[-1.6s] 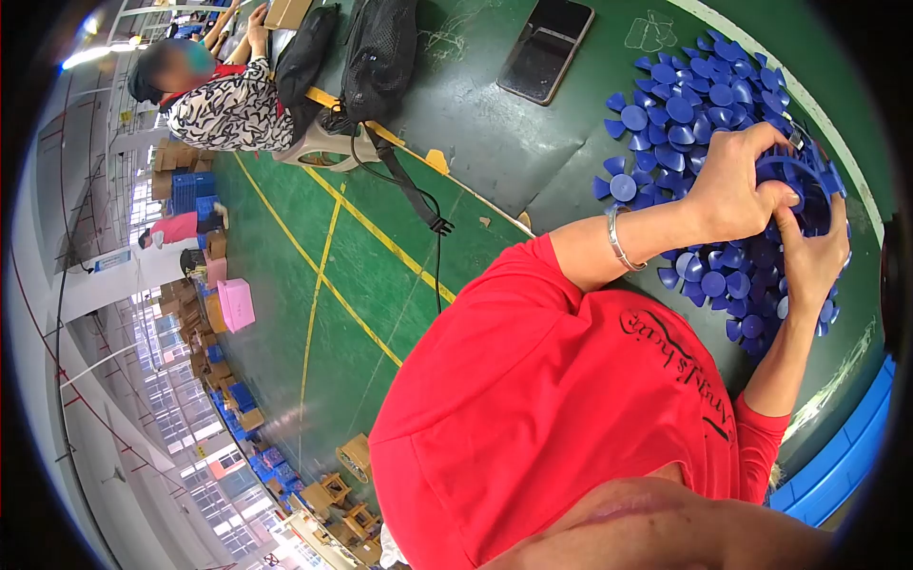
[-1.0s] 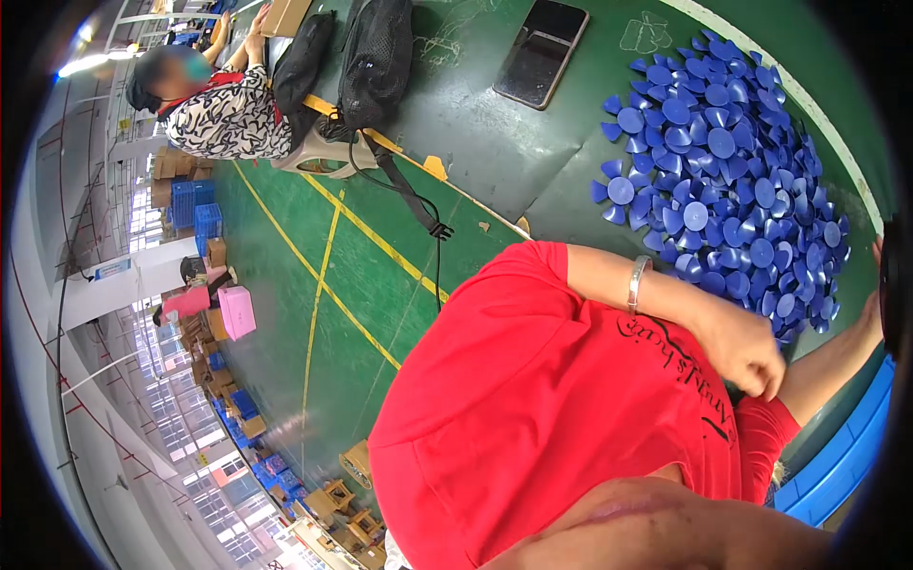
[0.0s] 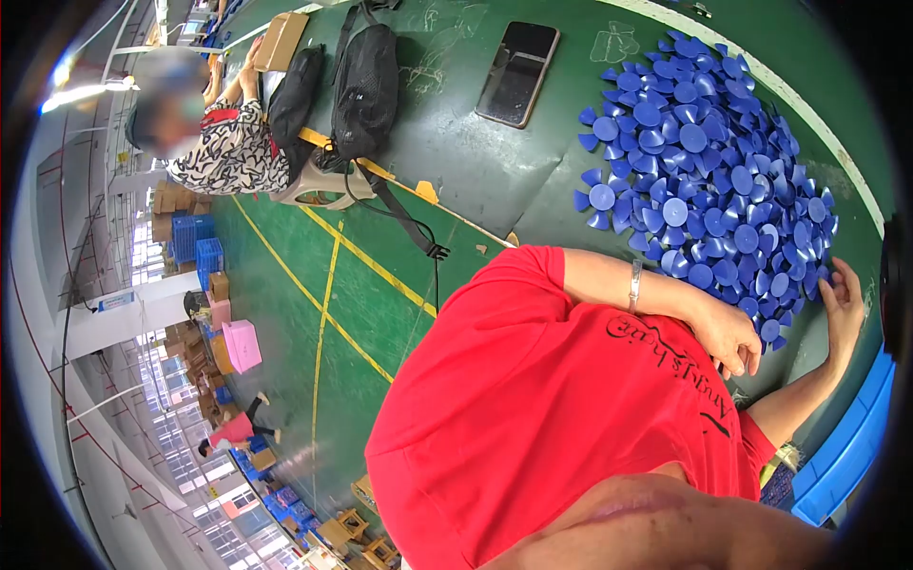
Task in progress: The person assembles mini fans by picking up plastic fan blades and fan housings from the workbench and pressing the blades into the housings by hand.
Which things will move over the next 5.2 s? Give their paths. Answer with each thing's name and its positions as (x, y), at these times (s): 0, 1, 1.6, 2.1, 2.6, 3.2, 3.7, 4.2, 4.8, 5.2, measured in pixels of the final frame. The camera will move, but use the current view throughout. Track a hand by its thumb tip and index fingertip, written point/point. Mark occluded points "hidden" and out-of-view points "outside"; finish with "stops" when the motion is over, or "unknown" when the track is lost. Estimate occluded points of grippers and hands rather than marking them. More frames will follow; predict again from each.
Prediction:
blue round fan housing: hidden (717, 16) (783, 116) (778, 167) (765, 188) hidden hidden hidden hidden hidden
blue plastic fan blade: (823, 276) (826, 273) (833, 182) (779, 149) (776, 182) hidden hidden hidden hidden hidden
left hand: (736, 375)/(746, 375) outside (769, 85)/(763, 87) (782, 176)/(770, 137) (772, 193)/(768, 160) (785, 314)/(791, 318) (739, 376)/(747, 378) stops
right hand: (828, 280)/(836, 261) (823, 275)/(836, 263) (833, 196)/(853, 173) (790, 178)/(824, 142) (769, 198)/(801, 177) (869, 214)/(874, 206) (828, 210)/(833, 193) (833, 204)/(840, 201) (805, 199)/(811, 194) (794, 188)/(803, 180)

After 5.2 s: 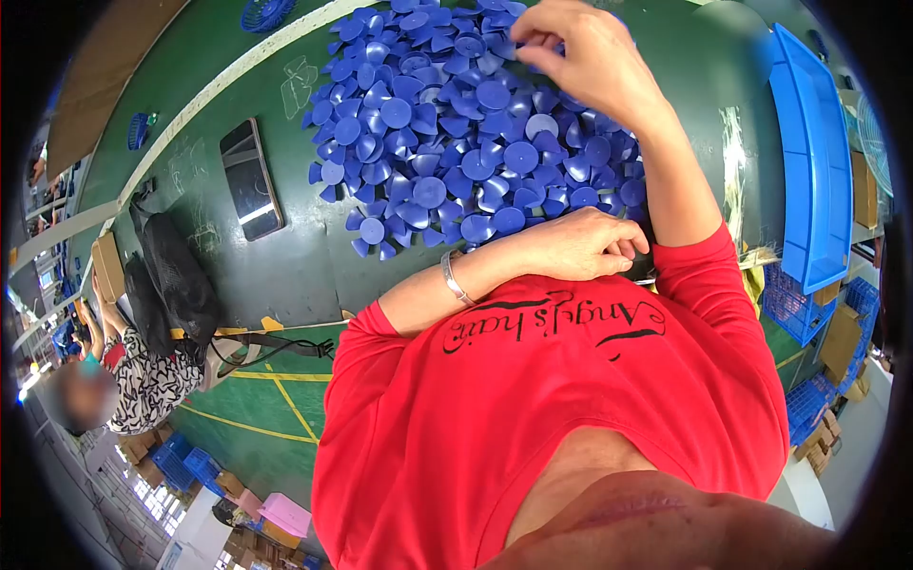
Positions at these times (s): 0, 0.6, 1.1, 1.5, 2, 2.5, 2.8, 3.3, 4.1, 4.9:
right hand: (527, 53)/(530, 36) (555, 62)/(556, 39) (552, 74)/(551, 59) (649, 44)/(642, 27) (487, 45)/(488, 36) (502, 13)/(504, 18) (531, 8)/(528, 7) (426, 58)/(423, 32) (510, 6)/(516, 3) (642, 55)/(641, 44)

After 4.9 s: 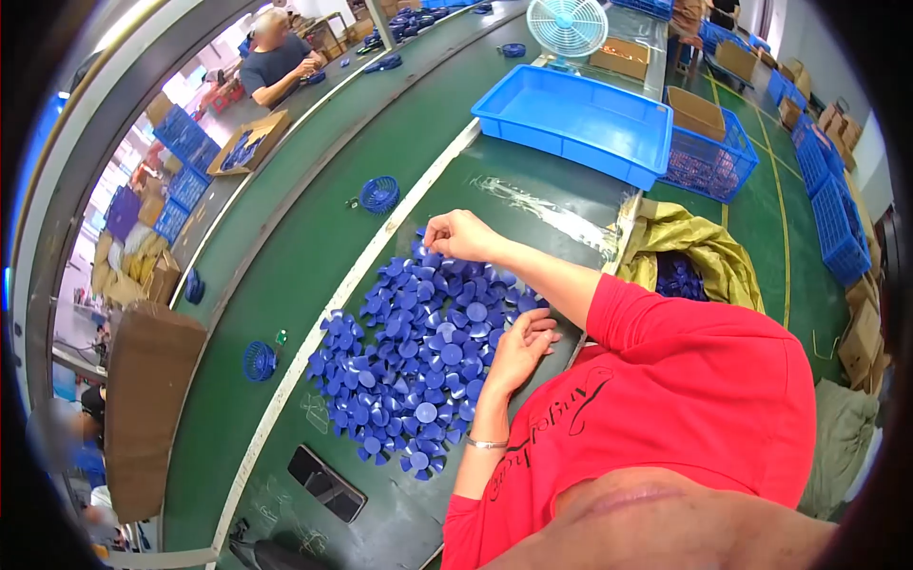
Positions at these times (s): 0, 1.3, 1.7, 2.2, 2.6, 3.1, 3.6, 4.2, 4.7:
blue round fan housing: (378, 194) (403, 163) (342, 230) (341, 338) (392, 442) (389, 456) (386, 471) (398, 435) (407, 345)
blue plastic fan blade: hidden hidden (353, 230) (431, 243) (435, 240) (441, 234) (447, 230) (483, 212) (398, 342)
left hand: (551, 333)/(547, 314) (401, 223)/(403, 220) (329, 235)/(349, 227) (328, 344)/(350, 329) (376, 450)/(388, 428) (373, 461)/(380, 440) (374, 474)/(376, 452) (377, 439)/(381, 421) (375, 366)/(388, 341)
right hand: (435, 250)/(430, 245) (413, 170)/(413, 168) (374, 236)/(363, 219) (444, 242)/(426, 235) (448, 245)/(428, 235) (460, 231)/(454, 225) (468, 234)/(451, 223) (498, 212)/(492, 202) (424, 348)/(403, 332)

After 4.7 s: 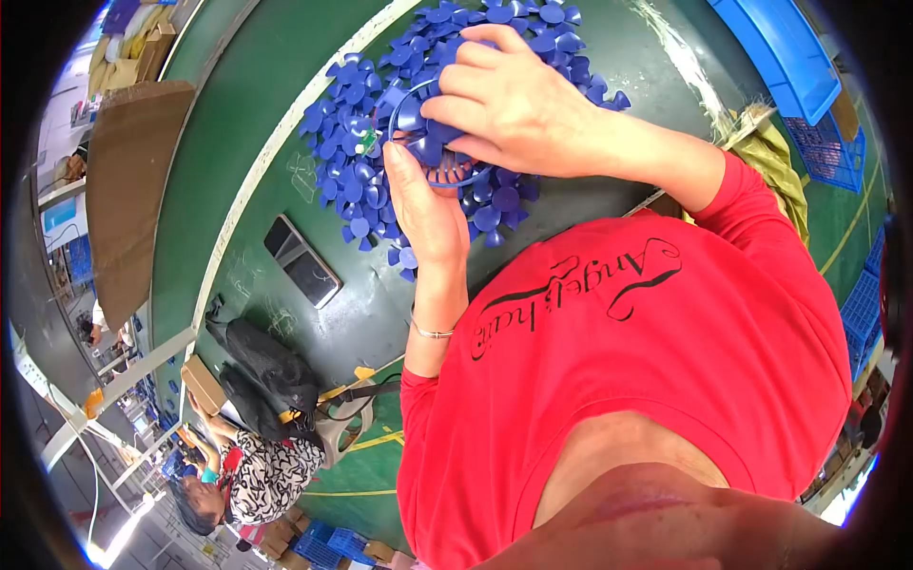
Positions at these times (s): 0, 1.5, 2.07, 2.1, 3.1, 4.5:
blue round fan housing: (438, 134) outside hidden hidden hidden hidden
blue round fan housing: (300, 20) (300, 20) outside outside (394, 139) (378, 171)
blue plastic fan blade: hidden hidden hidden hidden (378, 45) (360, 169)
left hand: (382, 152)/(412, 115) (342, 129)/(344, 113) (406, 149)/(412, 133) (407, 150)/(413, 134) (346, 171)/(343, 147) (361, 170)/(336, 168)
right hand: (462, 142)/(438, 115) outside outside outside (387, 55)/(373, 25) (380, 187)/(379, 146)

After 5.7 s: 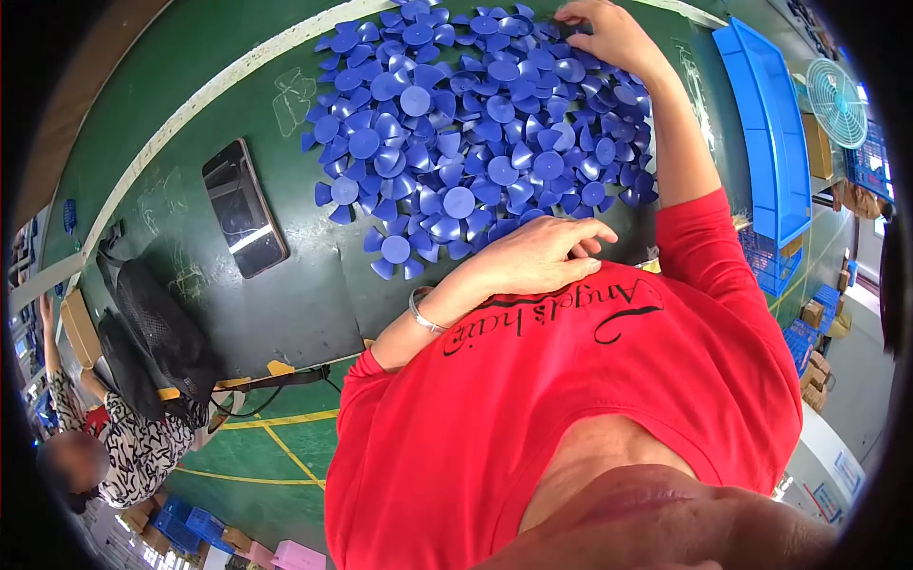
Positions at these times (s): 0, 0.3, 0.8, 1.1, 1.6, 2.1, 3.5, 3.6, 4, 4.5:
right hand: (577, 37)/(565, 17) (592, 46)/(582, 29) (573, 67)/(584, 44) (542, 19)/(542, 7) (569, 11)/(584, 4) (552, 95)/(547, 61) (579, 75)/(573, 55) (585, 84)/(578, 54) (574, 81)/(573, 54) (654, 13)/(635, 3)

